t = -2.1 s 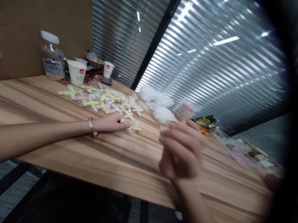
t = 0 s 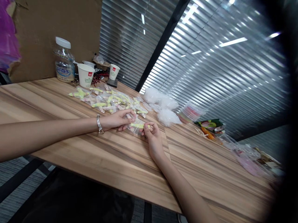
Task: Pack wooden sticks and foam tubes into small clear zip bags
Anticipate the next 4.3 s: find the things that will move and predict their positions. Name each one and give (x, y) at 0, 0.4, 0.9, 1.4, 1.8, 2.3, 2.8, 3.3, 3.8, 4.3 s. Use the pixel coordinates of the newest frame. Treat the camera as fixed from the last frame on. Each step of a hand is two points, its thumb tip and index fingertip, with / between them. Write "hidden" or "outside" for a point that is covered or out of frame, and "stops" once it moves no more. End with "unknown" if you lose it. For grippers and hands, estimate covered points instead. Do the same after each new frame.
yellow foam tube: (140, 126) (140, 127) (137, 127) (138, 125) (137, 126) (132, 127) (133, 124) (135, 124) (136, 128) (135, 129)
left hand: (137, 121)/(137, 119) (138, 134)/(143, 121) (137, 135)/(142, 121) (138, 129)/(142, 119) (138, 121)/(142, 122) (137, 121)/(141, 122) (137, 118)/(142, 116) (137, 122)/(143, 118) (137, 128)/(143, 122) (138, 128)/(139, 130)
right hand: (146, 125)/(146, 126) (149, 124)/(148, 128) (145, 126)/(147, 128) (146, 126)/(146, 125) (147, 126)/(147, 128) (141, 130)/(140, 129) (140, 130)/(141, 120) (142, 128)/(145, 121) (144, 128)/(148, 122) (143, 128)/(142, 124)

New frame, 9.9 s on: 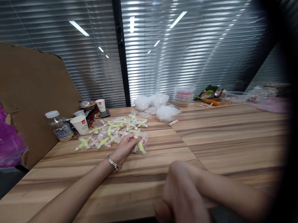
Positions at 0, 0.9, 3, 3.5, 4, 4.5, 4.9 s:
small clear zip bag: (140, 143) (137, 140) (142, 145) (143, 146) (147, 146) (143, 149) (142, 149)
short wooden stick: (173, 123) (170, 122) hidden hidden hidden (155, 135) (154, 135)

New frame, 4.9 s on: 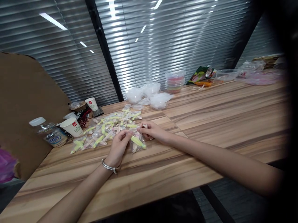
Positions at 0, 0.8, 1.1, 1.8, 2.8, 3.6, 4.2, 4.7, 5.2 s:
right hand: (138, 130)/(142, 132) (141, 127)/(141, 129) (141, 127)/(142, 129) (138, 133)/(138, 135) (139, 133)/(139, 135) (137, 136)/(137, 138) (138, 135)/(138, 136) (138, 131)/(139, 133) (139, 128)/(142, 130)

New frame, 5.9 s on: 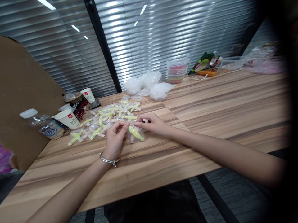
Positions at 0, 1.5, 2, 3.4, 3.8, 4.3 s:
small clear zip bag: (136, 132) (137, 124) (137, 125) (142, 124) (143, 124) (145, 125)
yellow foam tube: (136, 133) (138, 125) (138, 125) (142, 123) (144, 124) (146, 125)
short wooden stick: (146, 120) (148, 113) (147, 114) (150, 112) (152, 112) (154, 114)
left hand: (129, 124)/(130, 127) (142, 134)/(139, 130) (143, 134)/(138, 132) (141, 134)/(142, 136) stops
right hand: (136, 124)/(138, 127) (140, 114)/(143, 120) (140, 113)/(143, 120) (142, 111)/(145, 117) (143, 111)/(150, 117) (145, 111)/(152, 118)

